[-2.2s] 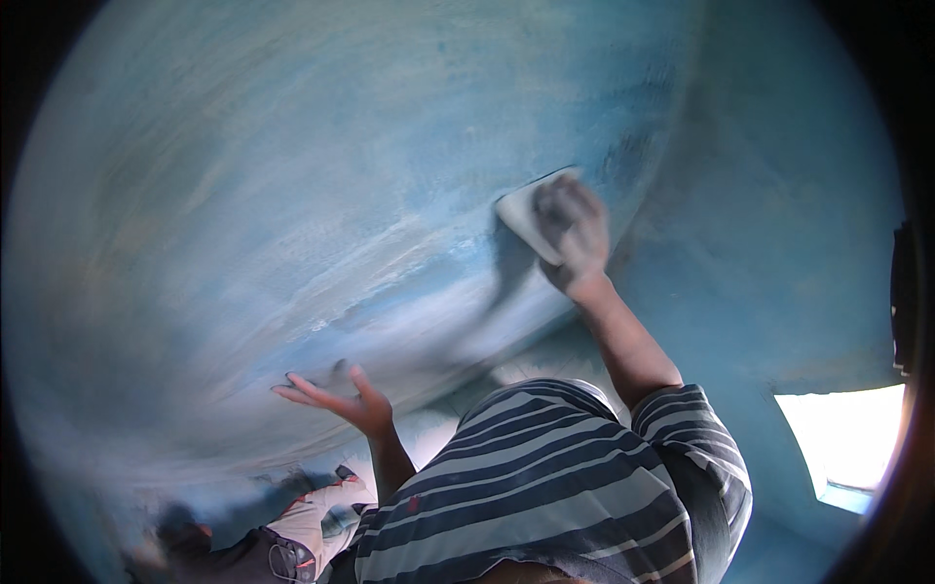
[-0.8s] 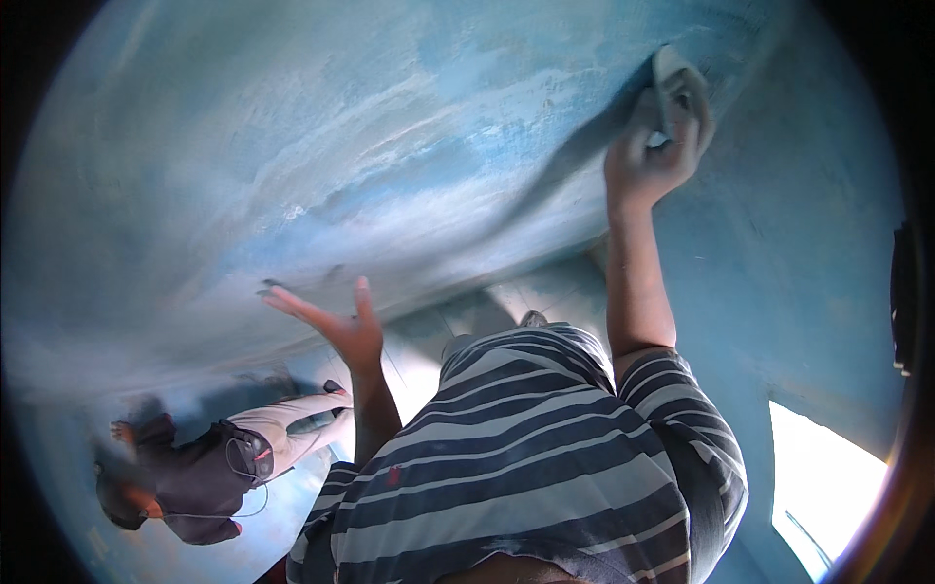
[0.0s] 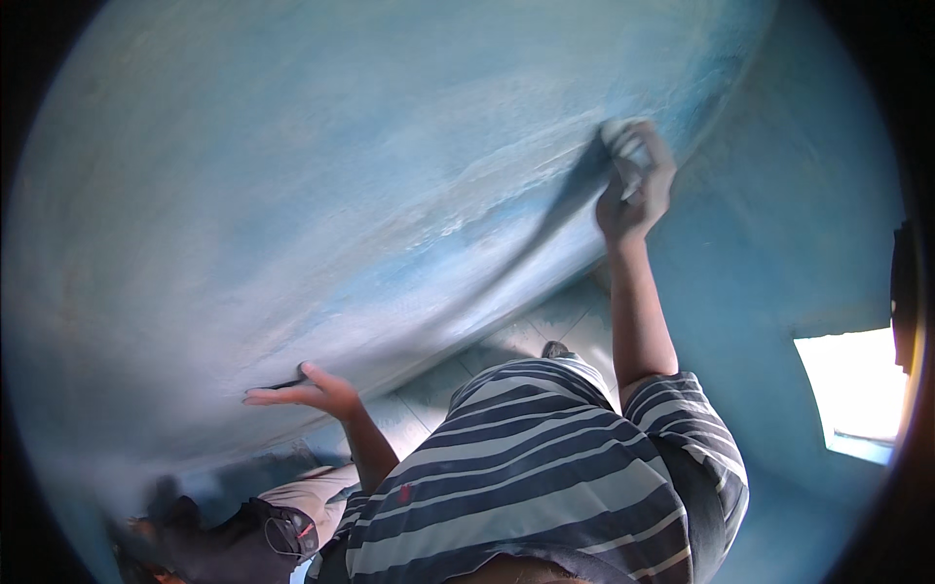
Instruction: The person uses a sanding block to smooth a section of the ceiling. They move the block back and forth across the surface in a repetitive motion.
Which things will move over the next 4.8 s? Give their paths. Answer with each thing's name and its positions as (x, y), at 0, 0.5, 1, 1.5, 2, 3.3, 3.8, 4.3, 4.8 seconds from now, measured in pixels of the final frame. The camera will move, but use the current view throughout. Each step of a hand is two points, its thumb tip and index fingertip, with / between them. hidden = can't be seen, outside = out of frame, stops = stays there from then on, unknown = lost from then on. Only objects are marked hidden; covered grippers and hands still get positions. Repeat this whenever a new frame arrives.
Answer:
pale gray sanding pad: (625, 152) (491, 219) (536, 175) (421, 230) (444, 202) (625, 112) (555, 120) (593, 87) (572, 103)
left hand: (302, 362)/(248, 391) (324, 351)/(258, 376) (338, 363)/(264, 367) (339, 363)/(264, 365) (344, 362)/(267, 361) (321, 361)/(243, 374) (334, 327)/(252, 354) (337, 326)/(256, 353) (345, 327)/(262, 347)
right hand: (632, 151)/(627, 154) (519, 208)/(522, 225) (512, 191)/(510, 202) (445, 223)/(452, 241) (426, 224)/(431, 241) (591, 120)/(593, 97) (578, 119)/(568, 97) (584, 120)/(574, 102) (563, 134)/(566, 112)

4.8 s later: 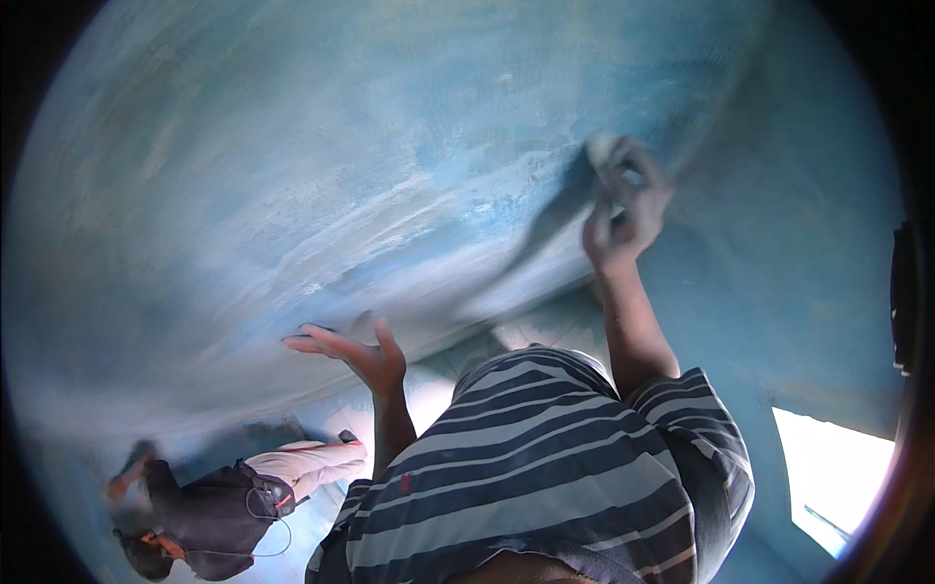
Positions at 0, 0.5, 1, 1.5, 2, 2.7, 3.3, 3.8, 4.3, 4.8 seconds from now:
pale gray sanding pad: (612, 166) (478, 206) (515, 187) (474, 201) (455, 203) (437, 222) (427, 170) (466, 170) (380, 237) (424, 178)
left hand: (377, 317)/(302, 327) (372, 330)/(297, 331) (275, 351)/(229, 370) (298, 348)/(238, 360) (299, 354)/(240, 357) (284, 348)/(228, 364) (292, 356)/(231, 369) (238, 354)/(190, 375) (242, 356)/(193, 376) (245, 354)/(199, 373)
right hand: (598, 194)/(604, 177) (516, 200)/(515, 190) (509, 197)/(499, 192) (482, 207)/(467, 210) (448, 217)/(442, 223) (476, 203)/(463, 208) (430, 207)/(416, 194) (457, 190)/(453, 189) (421, 209)/(405, 210) (421, 199)/(401, 200)

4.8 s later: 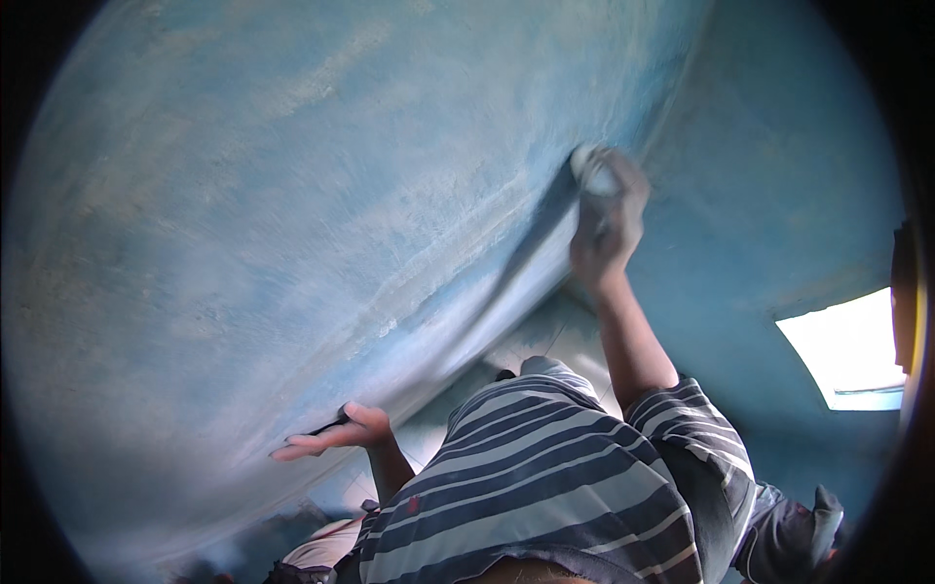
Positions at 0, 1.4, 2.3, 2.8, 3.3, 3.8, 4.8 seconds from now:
pale gray sanding pad: (593, 174) (608, 183) (581, 203) (607, 179) (598, 190) (565, 207) (608, 181)
right hand: (581, 192)/(581, 189) (585, 196)/(587, 194) (574, 206)/(567, 193) (597, 190)/(598, 170) (593, 195)/(591, 180) (563, 218)/(558, 201) (608, 189)/(605, 155)

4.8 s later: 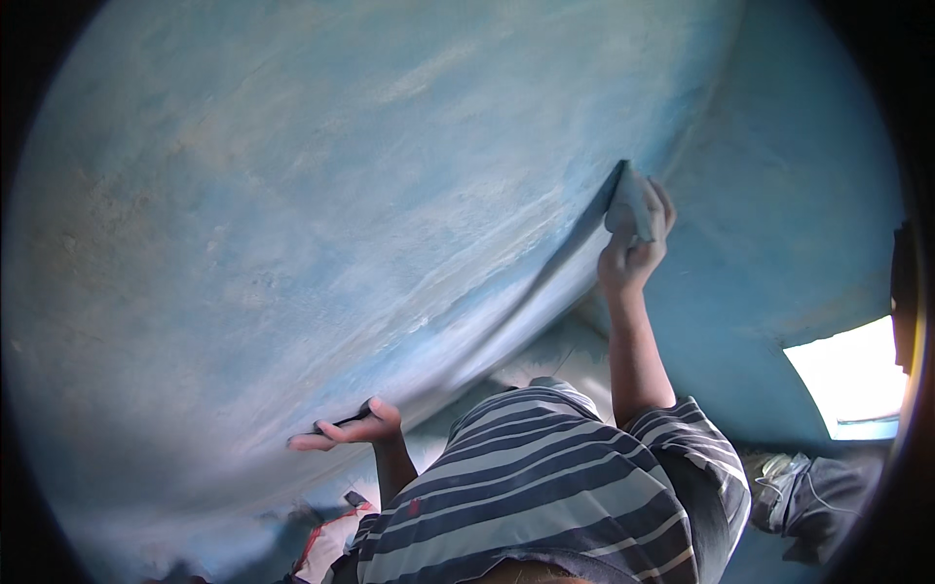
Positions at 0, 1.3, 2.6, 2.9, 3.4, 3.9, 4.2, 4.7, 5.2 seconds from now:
pale gray sanding pad: (630, 204) (638, 202) (607, 214) (594, 226) (625, 197) (610, 212) (627, 197) (595, 224) (634, 190)
right hand: (630, 213)/(629, 179) (612, 207)/(624, 209) (593, 216)/(596, 193) (584, 224)/(587, 206) (607, 209)/(615, 188) (591, 212)/(598, 196) (602, 208)/(613, 192) (585, 221)/(587, 206) (610, 199)/(617, 182)

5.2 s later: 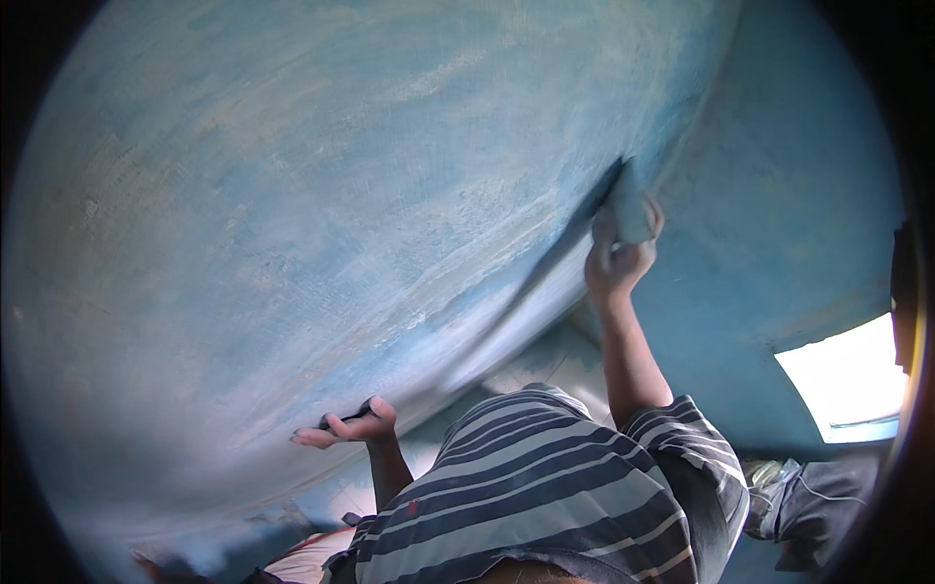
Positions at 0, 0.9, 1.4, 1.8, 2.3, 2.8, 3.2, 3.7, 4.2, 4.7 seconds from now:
pale gray sanding pad: (627, 204) (631, 200) (611, 224) (609, 222) (616, 213) (622, 209) (607, 218) (591, 231) (607, 218) (603, 222)
right hand: (605, 213)/(612, 197) (611, 205)/(618, 188) (594, 223)/(597, 205) (593, 222)/(599, 206) (603, 221)/(611, 205) (602, 218)/(610, 201) (591, 226)/(596, 209) (575, 233)/(582, 214) (582, 228)/(590, 210) (579, 232)/(585, 216)

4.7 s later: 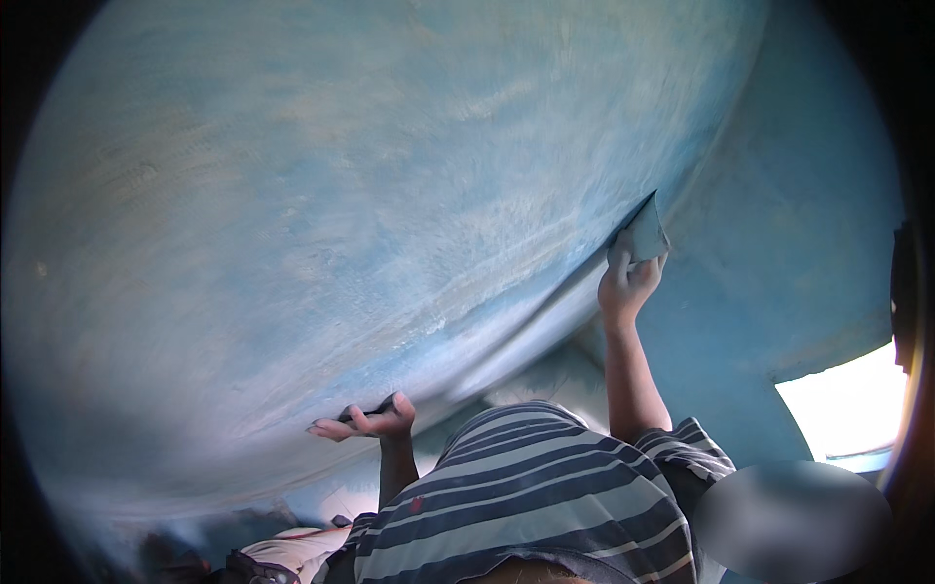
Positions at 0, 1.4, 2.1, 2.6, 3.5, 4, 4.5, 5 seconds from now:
pale gray sanding pad: (646, 232) (642, 232) (643, 239) (644, 238) (647, 222) (677, 205) (685, 207) (682, 187)
left hand: (395, 396)/(347, 402) (395, 394)/(344, 403) (394, 393)/(347, 400) (398, 392)/(351, 398) (393, 396)/(346, 406) (398, 401)/(345, 408) (391, 399)/(342, 408) (385, 385)/(321, 410)
right hand: (622, 241)/(628, 225) (623, 244)/(630, 226) (618, 249)/(621, 240) (624, 250)/(627, 236) (624, 234)/(637, 215) (653, 218)/(657, 204) (667, 216)/(669, 202) (665, 200)/(669, 186)

